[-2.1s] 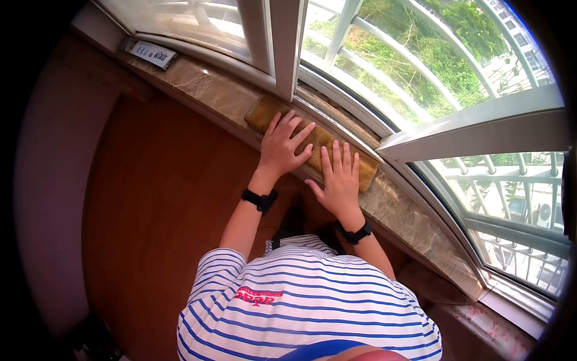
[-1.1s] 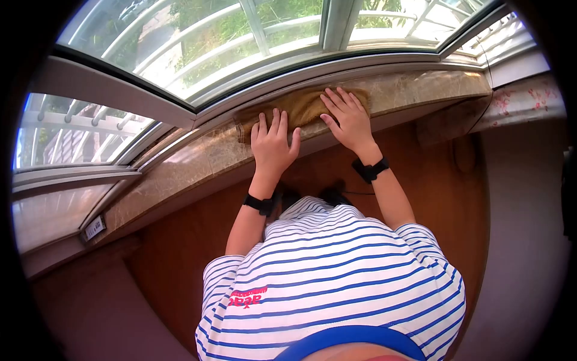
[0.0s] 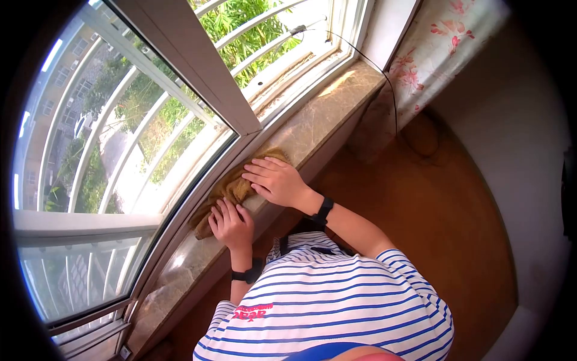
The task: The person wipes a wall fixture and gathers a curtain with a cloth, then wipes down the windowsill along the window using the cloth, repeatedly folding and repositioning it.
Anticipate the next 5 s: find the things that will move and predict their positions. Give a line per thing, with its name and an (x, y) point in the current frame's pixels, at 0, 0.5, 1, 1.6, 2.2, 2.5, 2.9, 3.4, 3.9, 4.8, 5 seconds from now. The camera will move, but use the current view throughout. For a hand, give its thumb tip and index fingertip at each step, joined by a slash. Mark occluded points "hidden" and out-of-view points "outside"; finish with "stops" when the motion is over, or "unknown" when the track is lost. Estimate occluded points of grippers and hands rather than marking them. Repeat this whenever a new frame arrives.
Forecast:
mustard yellow cloth: (236, 188) (324, 95) (343, 94) (359, 112) (349, 117) (351, 114) (352, 119) (355, 138) (286, 246) (209, 307) (195, 317)
left hand: (235, 206)/(224, 198) (334, 116)/(316, 100) (364, 109)/(340, 97) (360, 149)/(345, 136) (340, 137)/(319, 124) (352, 126)/(330, 118) (372, 120)/(356, 108) (362, 143)/(346, 129) (288, 257)/(270, 256) (215, 321)/(211, 317) (203, 330)/(199, 325)
right hand: (253, 186)/(245, 175) (342, 89)/(333, 81) (365, 83)/(359, 70) (389, 85)/(380, 78) (366, 114)/(353, 102) (371, 108)/(359, 95) (375, 108)/(364, 96) (369, 143)/(355, 119) (303, 248)/(282, 236) (214, 323)/(197, 326) (202, 334)/(186, 335)

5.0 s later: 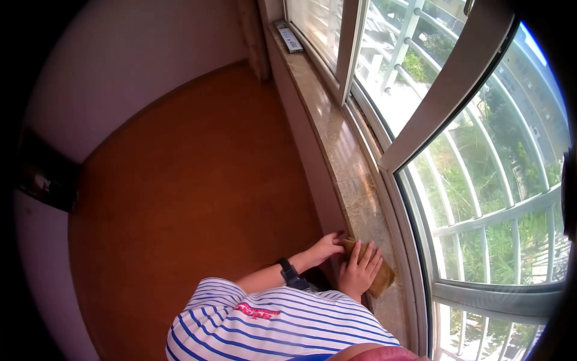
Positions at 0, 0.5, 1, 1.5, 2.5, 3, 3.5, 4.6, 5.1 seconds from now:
mustard yellow cloth: (369, 264) (341, 181) (315, 124) (297, 81) (282, 47) (298, 28) (292, 37) (307, 51) (309, 44)
left hand: (344, 250)/(343, 231) (319, 175)/(321, 164) (296, 130)/(299, 126) (278, 87)/(278, 86) (269, 45)/(272, 45) (294, 30)/(303, 21) (295, 43)/(297, 39) (295, 41)/(301, 41) (291, 39)/(297, 37)
right hand: (348, 260)/(358, 241) (321, 177)/(331, 155) (306, 119)/(307, 105) (288, 77)/(289, 67) (290, 52)/(293, 50) (301, 32)/(303, 28) (294, 33)/(294, 27) (318, 68)/(321, 63) (310, 65)/(314, 61)

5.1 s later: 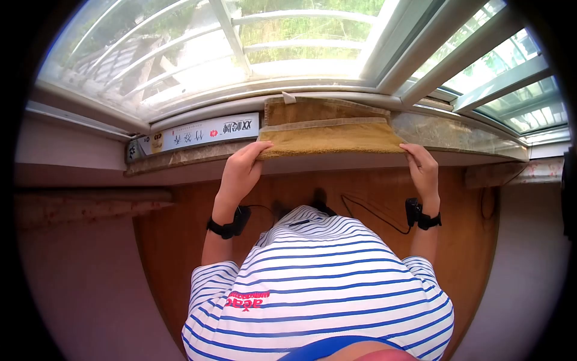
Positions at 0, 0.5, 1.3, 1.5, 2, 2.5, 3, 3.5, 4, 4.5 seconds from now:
mustard yellow cloth: (329, 129) (334, 129) (394, 119) (397, 120) (427, 84) (439, 74) (457, 112) (446, 120) (453, 121) (485, 134)
left hand: (258, 158)/(268, 144) (272, 133)/(270, 114) (381, 132)/(380, 114) (379, 134)/(382, 118) (404, 102)/(419, 89) (420, 82)/(434, 73) (425, 115)/(437, 108) (425, 129)/(430, 119) (447, 133)/(444, 116) (482, 144)/(481, 129)
right hand: (409, 152)/(405, 144) (393, 119)/(390, 107) (400, 126)/(408, 111) (398, 125)/(405, 114) (442, 93)/(450, 83) (441, 83)/(453, 78) (460, 119)/(463, 109) (449, 129)/(449, 118) (456, 126)/(455, 116) (485, 139)/(485, 129)

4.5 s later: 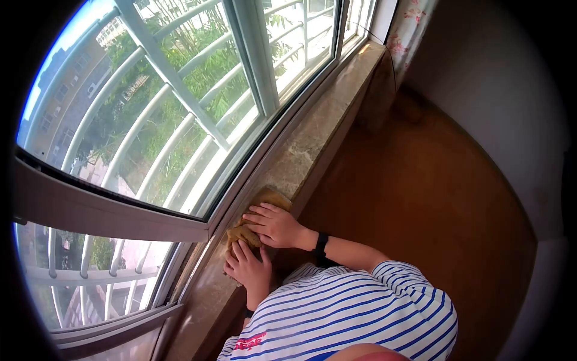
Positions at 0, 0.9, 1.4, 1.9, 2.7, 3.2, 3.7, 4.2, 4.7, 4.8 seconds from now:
mustard yellow cloth: (252, 227) (313, 123) (324, 106) (364, 66) (368, 47) (382, 75) (382, 79) (383, 62) (371, 108) (371, 104)
left hand: (261, 246)/(239, 239) (320, 137)/(299, 131) (335, 115)/(315, 110) (369, 77)/(362, 68) (370, 56)/(368, 47) (382, 91)/(372, 81) (385, 95)/(378, 94) (375, 81)/(371, 77) (376, 149)/(371, 146) (364, 141)/(360, 137)
right hand: (259, 235)/(246, 225) (321, 129)/(309, 118) (336, 105)/(323, 102) (368, 63)/(363, 59) (370, 47)/(363, 39) (383, 66)/(376, 60) (381, 64)/(380, 62) (377, 39)/(375, 36) (385, 85)/(383, 86) (375, 74)/(372, 74)

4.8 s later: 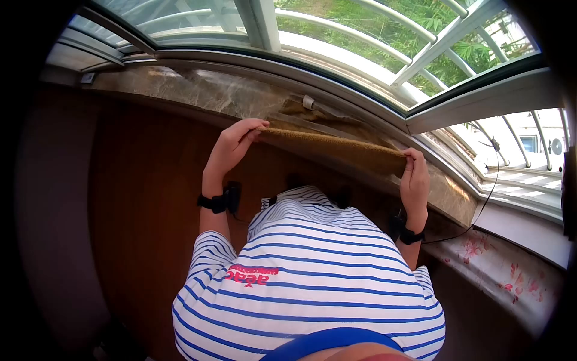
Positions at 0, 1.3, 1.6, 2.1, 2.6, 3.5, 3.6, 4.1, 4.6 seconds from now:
mustard yellow cloth: (332, 143) (335, 123) (327, 120) (332, 133) (300, 130) (159, 108) (150, 108) (125, 102) (91, 127)
left hand: (258, 133)/(263, 127) (281, 88)/(288, 80) outside (337, 129)/(342, 124) (300, 130)/(307, 116) unknown
right hand: (409, 158)/(406, 152) (382, 151)/(382, 138) (356, 151)/(349, 136) (362, 173)/(348, 153) (316, 167)/(317, 137) (164, 124)/(159, 103) (160, 124)/(155, 103) (130, 116)/(128, 97) (92, 120)/(86, 119)

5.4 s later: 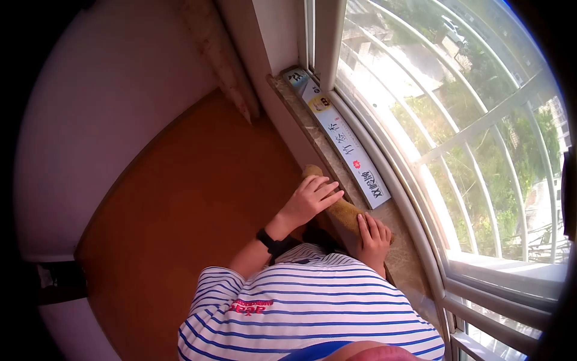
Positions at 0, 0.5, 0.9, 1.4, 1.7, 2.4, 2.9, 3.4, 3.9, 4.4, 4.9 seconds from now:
mustard yellow cloth: (344, 212) (347, 149) (329, 113) (368, 145) (404, 172) (435, 255) (450, 295) (461, 332) outside outside outside
left hand: (328, 201)/(341, 192) (323, 141)/(339, 140) (308, 106)/(323, 102) (353, 143)/(368, 144) (389, 180)/(404, 183) (425, 247)/(433, 246) (445, 289)/(451, 284) (458, 324)/(462, 319) (459, 360)/(463, 357) outside outside
right hand: (363, 231)/(361, 215) (348, 185)/(357, 167) (329, 132)/(337, 116) (372, 170)/(375, 156) (409, 203)/(412, 190) (432, 265)/(439, 254) (446, 300)/(455, 292) (459, 335)/(467, 328) outside outside outside

